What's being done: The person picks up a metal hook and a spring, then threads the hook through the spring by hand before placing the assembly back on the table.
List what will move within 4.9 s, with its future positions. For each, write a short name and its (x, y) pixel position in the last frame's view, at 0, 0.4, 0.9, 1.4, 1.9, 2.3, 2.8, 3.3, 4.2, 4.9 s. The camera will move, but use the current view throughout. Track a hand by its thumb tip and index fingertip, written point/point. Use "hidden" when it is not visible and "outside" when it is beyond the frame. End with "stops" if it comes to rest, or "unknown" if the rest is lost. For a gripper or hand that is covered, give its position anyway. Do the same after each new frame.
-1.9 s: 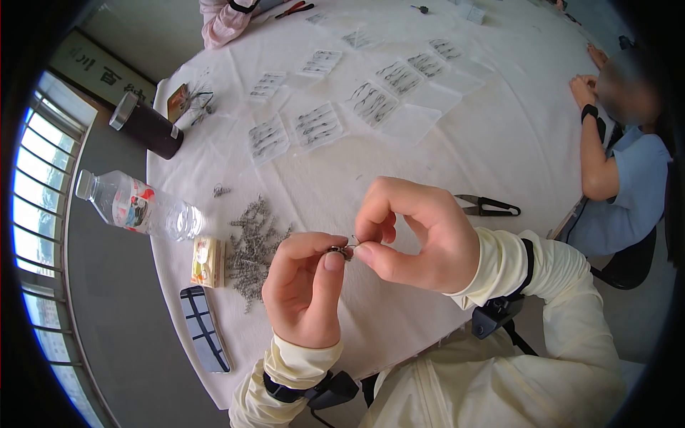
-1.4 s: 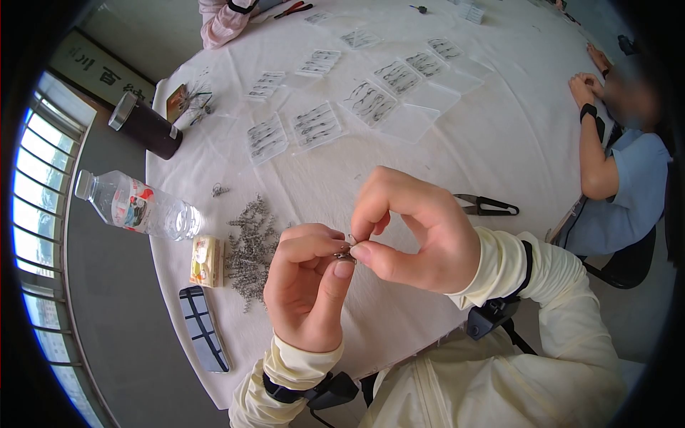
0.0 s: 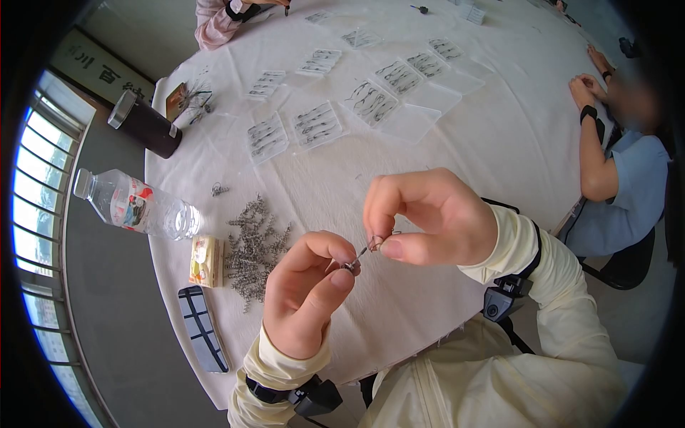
metal coil spring with small weight: (348, 266) (353, 272) (356, 273) (356, 274) (356, 274) (357, 275) (365, 276) (366, 274) (363, 269) (354, 274)
metal fishing hook: (378, 241) (383, 253) (386, 258) (387, 257) (387, 256) (392, 255) (396, 255) (397, 255) (397, 251) (388, 254)
left hand: (344, 275)/(344, 255) (360, 281)/(357, 262) (361, 281)/(361, 263) (362, 283)/(361, 265) (362, 285)/(363, 265) (363, 284)/(362, 266) (360, 283)/(360, 271) (357, 279)/(360, 272) (357, 278)/(361, 263) (357, 284)/(358, 265)
right hand: (388, 253)/(381, 241) (389, 255)/(390, 250) (390, 259)/(393, 257) (389, 263)/(389, 258) (391, 262)/(389, 256) (395, 258)/(396, 257) (397, 258)/(395, 258) (397, 258)/(399, 257) (398, 255)/(402, 252) (396, 255)/(395, 252)

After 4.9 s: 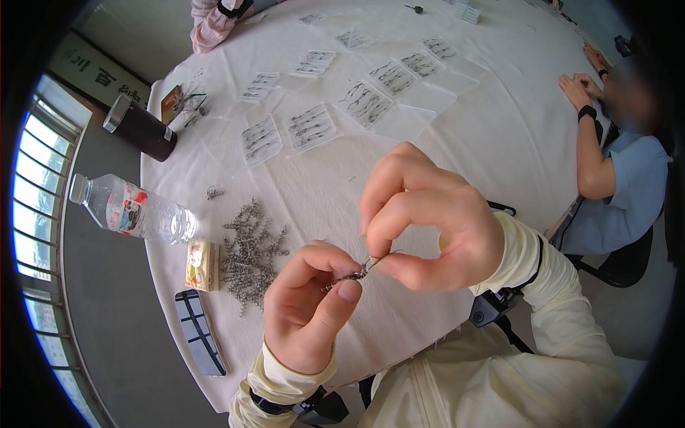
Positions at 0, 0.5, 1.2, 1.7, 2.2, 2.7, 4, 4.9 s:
metal coil spring with small weight: (348, 278) (343, 286) (347, 283) (346, 281) (344, 276) (351, 268) (335, 274) (342, 274)
metal fishing hook: (382, 258) (382, 260) (383, 259) (392, 257) (396, 258) (370, 254) (359, 262) (363, 265)
left hand: (351, 289)/(352, 269) (358, 293)/(351, 271) (354, 294)/(355, 275) (351, 285)/(354, 273) (346, 280)/(352, 270) (336, 270)/(352, 266) (347, 279)/(344, 267) (353, 277)/(346, 266)
right hand: (390, 259)/(389, 257) (384, 265)/(382, 263) (386, 261)/(385, 264) (391, 258)/(391, 260) (395, 259)/(395, 257) (387, 257)/(389, 250) (389, 219)/(386, 213) (383, 260)/(378, 259)

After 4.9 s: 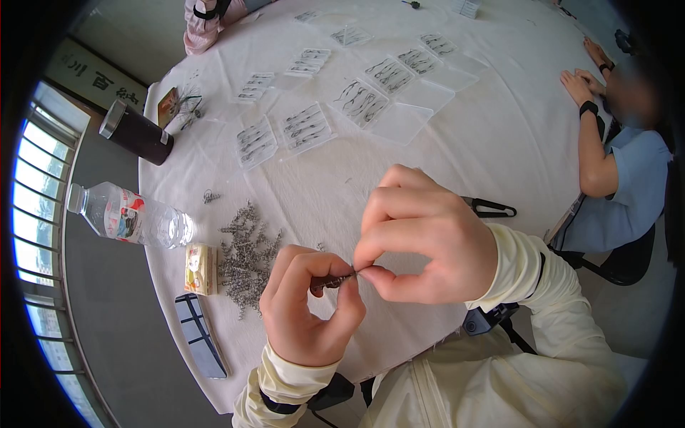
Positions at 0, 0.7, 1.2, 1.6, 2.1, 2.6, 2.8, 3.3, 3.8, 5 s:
metal coil spring with small weight: (336, 280) (362, 268) (358, 273) (361, 280) (356, 271) (363, 280) (363, 281) (356, 274) (356, 271) (359, 278)
left hand: (348, 283)/(340, 272) (335, 277)/(336, 266) (340, 280)/(345, 269) stops

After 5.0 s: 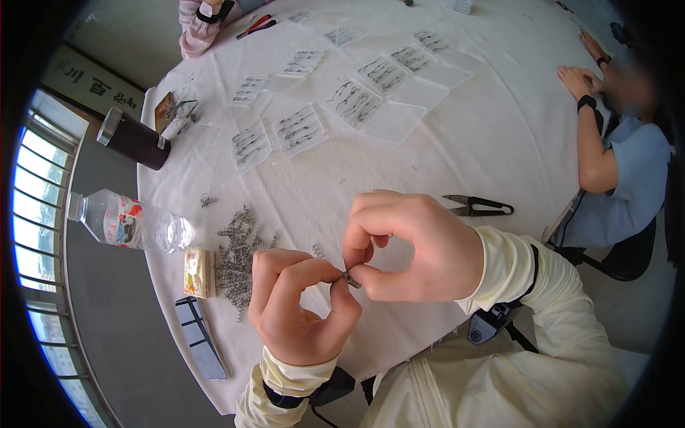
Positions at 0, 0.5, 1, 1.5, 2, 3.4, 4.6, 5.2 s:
metal coil spring with small weight: (351, 280) (337, 272) (341, 265) (340, 272) (339, 276) (338, 272) (338, 270) (340, 283)
metal fishing hook: hidden (364, 252) (385, 236) (370, 250) (353, 265) (345, 264) (350, 266) (365, 252)
left hand: (335, 286)/(331, 274) (330, 275)/(322, 264) (343, 276)/(332, 256) (335, 280)/(324, 267) (327, 284)/(316, 266) (319, 271)/(311, 258) (317, 271)/(309, 257) (325, 278)/(323, 264)

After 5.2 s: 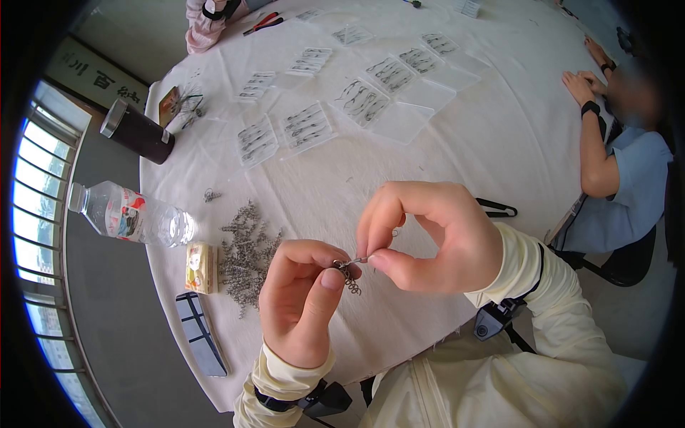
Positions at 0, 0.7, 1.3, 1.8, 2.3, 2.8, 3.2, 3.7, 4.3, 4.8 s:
metal coil spring with small weight: (349, 279) (355, 272) (347, 277) (332, 286) (335, 287) (341, 283) (360, 269) (360, 271) (358, 271) (364, 285)
metal fishing hook: (375, 249) (382, 239) (359, 264) (352, 265) (353, 268) (361, 272) hidden hidden hidden hidden
left hand: (334, 274)/(332, 260) (350, 279)/(351, 266) (351, 284)/(343, 269) (348, 285)/(337, 273) (349, 284)/(340, 273) (353, 283)/(341, 271) (341, 283)/(340, 270) (340, 285)/(348, 270) (338, 284)/(338, 275) (339, 285)/(345, 272)
right hand: (377, 265)/(381, 254) (382, 260)/(377, 242) (381, 262)/(373, 258) (378, 272)/(368, 268) (380, 270)/(368, 268) (380, 265)/(374, 265) (381, 273)/(382, 268) (377, 274)/(379, 267) (375, 272)/(374, 265) (374, 273)/(372, 267)

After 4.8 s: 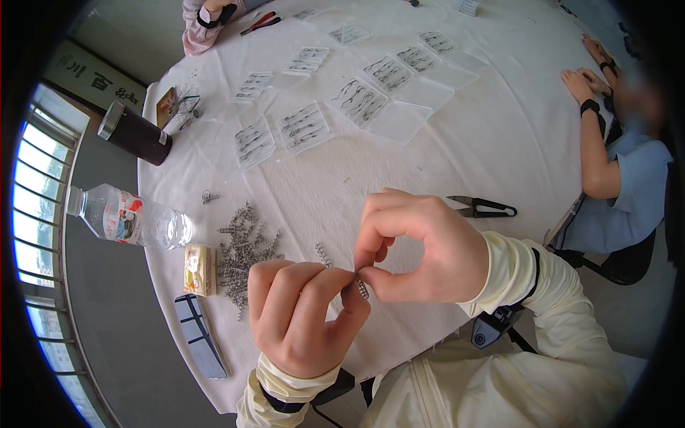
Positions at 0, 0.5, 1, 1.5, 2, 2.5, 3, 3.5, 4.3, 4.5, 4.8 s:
metal coil spring with small weight: (362, 288) (358, 287) (356, 274) (354, 273) (352, 267) (345, 266) (354, 265) (352, 275) (343, 267) (335, 262) (334, 261)

